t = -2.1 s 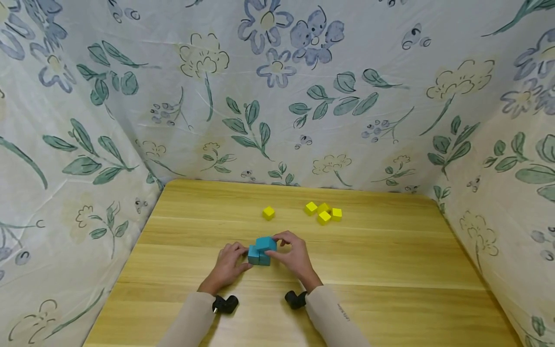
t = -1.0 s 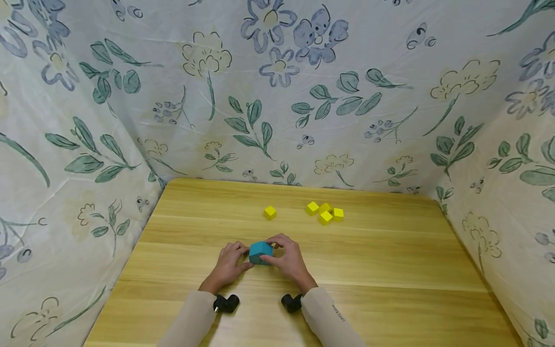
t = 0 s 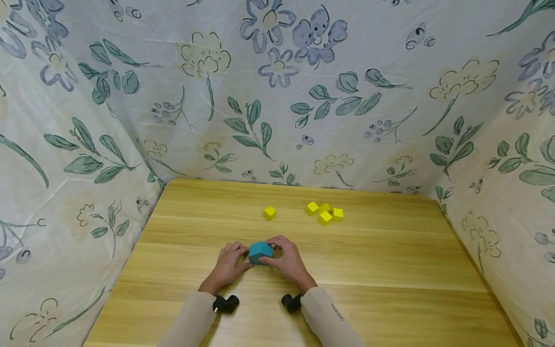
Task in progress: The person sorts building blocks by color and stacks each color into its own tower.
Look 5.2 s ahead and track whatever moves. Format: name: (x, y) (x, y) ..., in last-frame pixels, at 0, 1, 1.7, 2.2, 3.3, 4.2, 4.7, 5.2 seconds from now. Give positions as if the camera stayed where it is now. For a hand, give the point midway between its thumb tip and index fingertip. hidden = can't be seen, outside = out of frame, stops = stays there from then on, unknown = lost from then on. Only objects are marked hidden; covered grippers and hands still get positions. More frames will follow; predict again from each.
left hand: (255, 259) (255, 259) (254, 259) (249, 238) (269, 214) (266, 220) (265, 221) (265, 213)
right hand: (264, 252) (264, 252) (275, 250) (294, 234) (280, 215) (274, 220) (273, 221) (274, 212)

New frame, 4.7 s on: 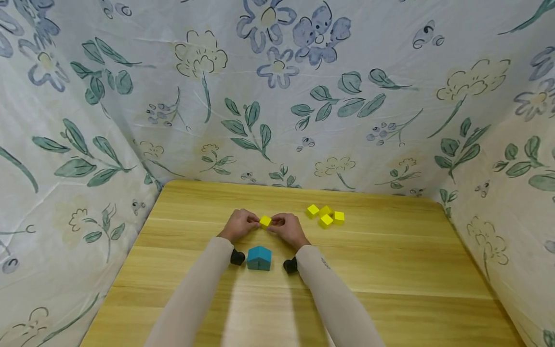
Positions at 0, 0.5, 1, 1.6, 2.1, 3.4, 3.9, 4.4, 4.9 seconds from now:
yellow cube: (265, 222) (266, 212) (273, 205) (296, 224) (308, 252) (307, 283) stops
left hand: (264, 224) (264, 216) (271, 210) (293, 229) (304, 255) (306, 284) stops
right hand: (272, 224) (273, 215) (280, 208) (303, 227) (316, 255) (314, 284) (313, 285) (313, 285) (330, 261)

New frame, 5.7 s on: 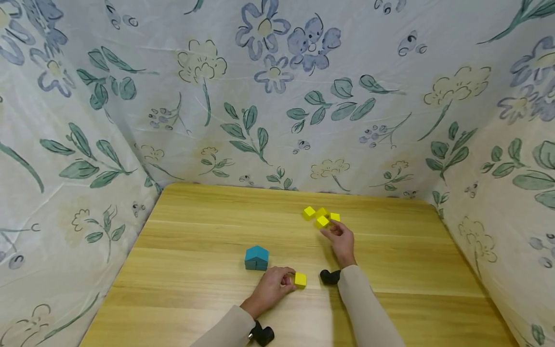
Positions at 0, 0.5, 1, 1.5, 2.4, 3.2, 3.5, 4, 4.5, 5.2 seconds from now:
yellow cube: (323, 222) (323, 222) (323, 222) (323, 223) (321, 247) (316, 278) stops
right hand: (330, 225) (328, 224) (327, 224) (328, 226) (326, 249) (322, 280) (320, 283) stops

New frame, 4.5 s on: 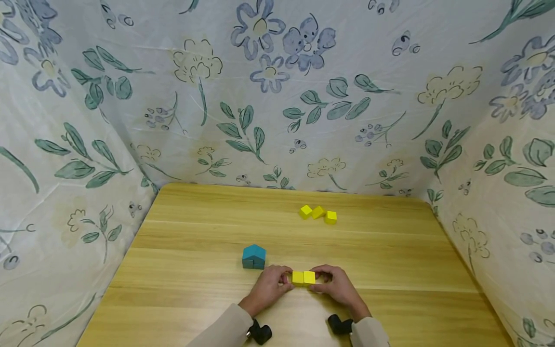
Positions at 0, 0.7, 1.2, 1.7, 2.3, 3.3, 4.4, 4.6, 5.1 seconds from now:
yellow cube: (331, 217) (331, 217) (331, 217) (331, 217) (331, 217) (329, 218) (327, 226) (326, 230) (319, 246)
right hand: (314, 281) (314, 280) (327, 268) (343, 235) (340, 219) (336, 221) (334, 228) (333, 232) (324, 249)

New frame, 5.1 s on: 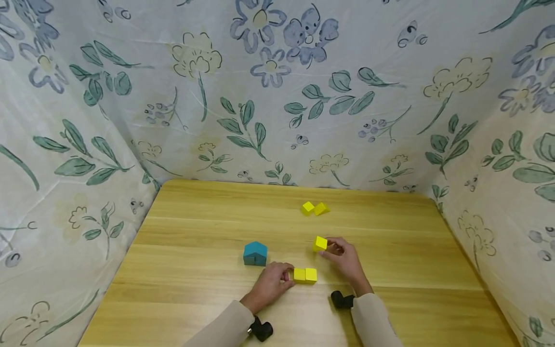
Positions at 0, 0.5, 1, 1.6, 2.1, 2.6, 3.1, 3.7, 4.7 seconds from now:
yellow cube: (321, 244) (311, 262) (305, 269) (303, 271) stops
right hand: (327, 247) (316, 264) (311, 272) (308, 275) (307, 276) (306, 277) (306, 277) (306, 277) (321, 215)

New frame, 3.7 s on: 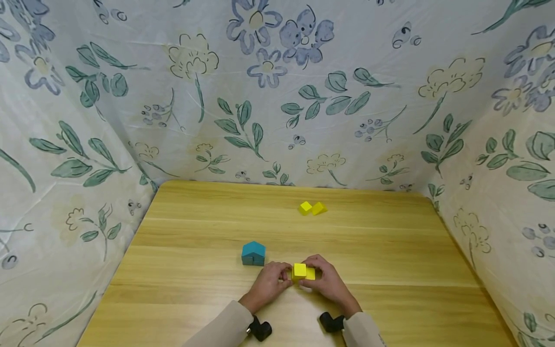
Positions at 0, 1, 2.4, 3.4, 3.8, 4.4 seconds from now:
yellow cube: (305, 207) (305, 207) (303, 213) (304, 220) (311, 226) (318, 253)
right hand: (304, 276) (318, 215) (309, 215) (310, 222) (317, 229) (324, 256)

